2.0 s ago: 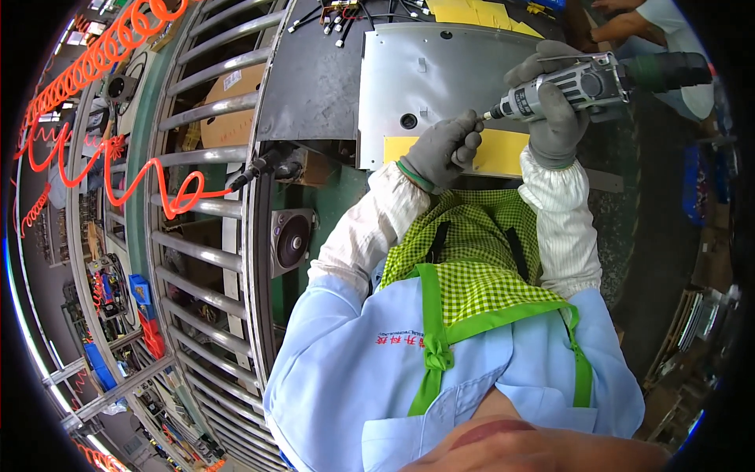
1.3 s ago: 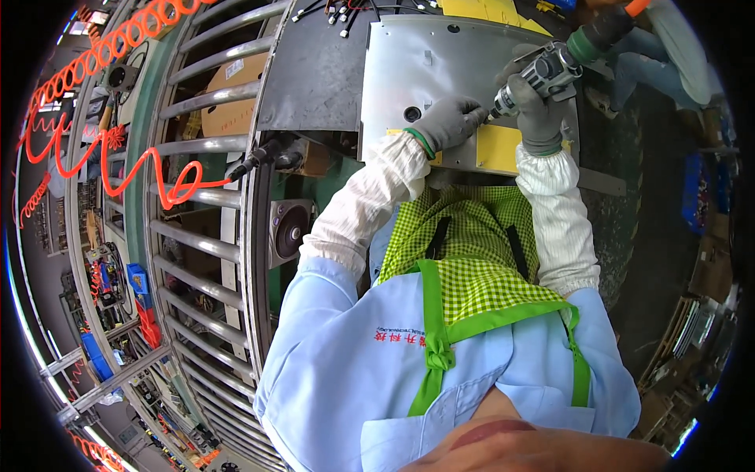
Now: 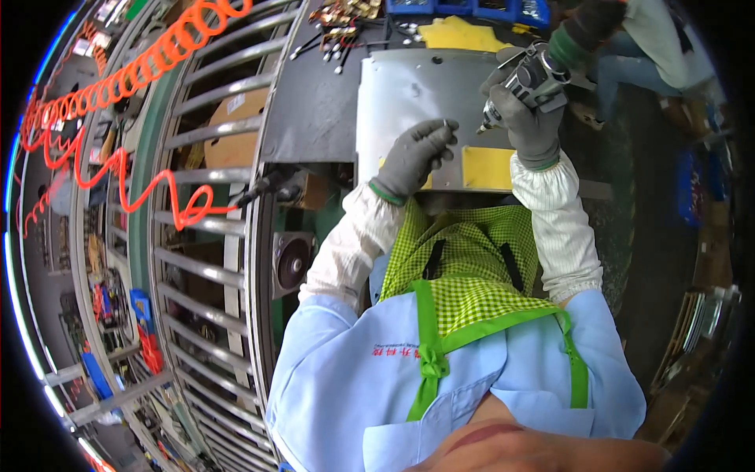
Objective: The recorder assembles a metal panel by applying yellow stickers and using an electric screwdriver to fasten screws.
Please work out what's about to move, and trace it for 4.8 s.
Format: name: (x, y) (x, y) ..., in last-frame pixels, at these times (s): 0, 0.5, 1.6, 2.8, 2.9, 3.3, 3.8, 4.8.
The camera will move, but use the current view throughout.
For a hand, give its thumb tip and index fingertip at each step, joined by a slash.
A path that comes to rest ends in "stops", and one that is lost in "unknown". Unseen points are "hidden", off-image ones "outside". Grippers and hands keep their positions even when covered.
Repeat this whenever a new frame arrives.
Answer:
silver and green power screwdriver: (533, 78) (618, 126) (642, 151) (619, 177) (616, 177) (608, 172) (610, 172) (573, 95)
small silver screw: (447, 124) (512, 145) (532, 146) (555, 187) (554, 187) (559, 186) (559, 185) hidden
left hand: (447, 132)/(456, 129) (509, 152)/(510, 146) (517, 136)/(527, 145) (554, 182)/(547, 180) (554, 181)/(548, 178) (525, 194)/(528, 210) (525, 192)/(524, 202) (454, 167)/(461, 150)
right hand: (502, 92)/(504, 74) (593, 117)/(602, 87) (622, 143)/(628, 106) (593, 171)/(607, 151) (594, 172)/(605, 149) (589, 170)/(596, 149) (588, 168)/(599, 150) (549, 100)/(543, 57)

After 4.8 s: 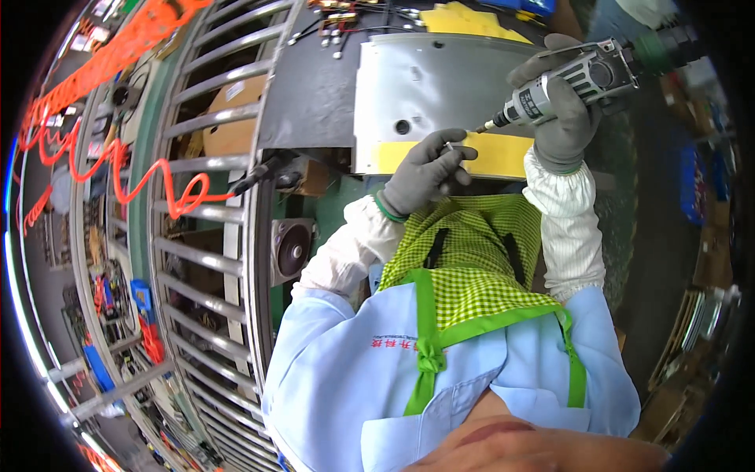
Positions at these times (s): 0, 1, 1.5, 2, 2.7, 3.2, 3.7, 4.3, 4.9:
silver and green power screwdriver: (578, 81) (492, 68) (461, 76) (465, 69) (452, 80) (458, 82) (452, 83) (441, 84) (440, 84)
small silver screw: (449, 146) (435, 134) (429, 137) (429, 134) (418, 140) (420, 139) (417, 139) (414, 140) (419, 137)
left hand: (455, 153)/(462, 136) (430, 146)/(428, 137) (431, 160)/(430, 139) (429, 155)/(428, 136) (382, 165)/(376, 136) (383, 165)/(381, 138) (382, 164)/(379, 138) (382, 161)/(380, 137) (384, 172)/(378, 139)
right hand: (553, 85)/(547, 41) (455, 82)/(444, 46) (431, 96)/(432, 68) (433, 90)/(433, 62) (427, 101)/(424, 79) (426, 101)/(426, 76) (434, 88)/(423, 75) (411, 98)/(419, 85) (406, 107)/(404, 79)

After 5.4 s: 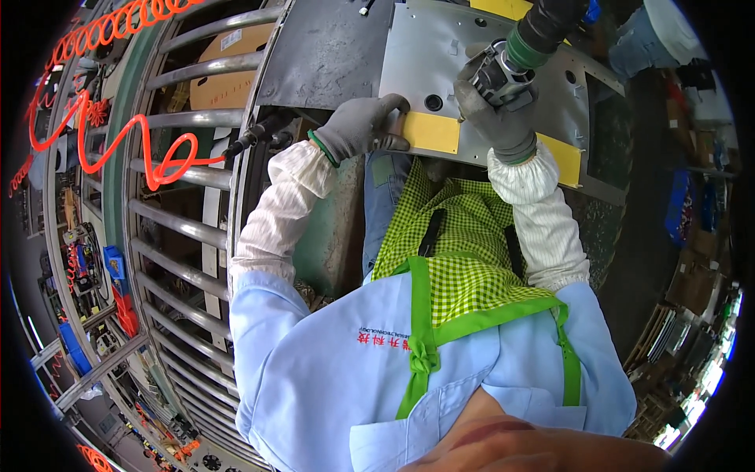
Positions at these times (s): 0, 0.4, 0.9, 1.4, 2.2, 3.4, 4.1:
silver and green power screwdriver: (503, 74) (511, 76) (510, 72) (547, 37) (516, 49) (461, 84) (433, 92)
small silver screw: hidden hidden hidden (381, 98) (423, 92) (406, 137) (385, 149)
left hand: (406, 147)/(402, 110) (405, 145)/(403, 108) (406, 147)/(404, 107) (376, 101)/(383, 77) (403, 95)/(423, 93) (405, 139)/(407, 129) (390, 134)/(391, 126)
right hand: (474, 80)/(463, 59) (463, 81)/(473, 66) (472, 73)/(479, 57) (496, 32)/outside (502, 40)/outside (416, 98)/(421, 60) (395, 112)/(396, 74)

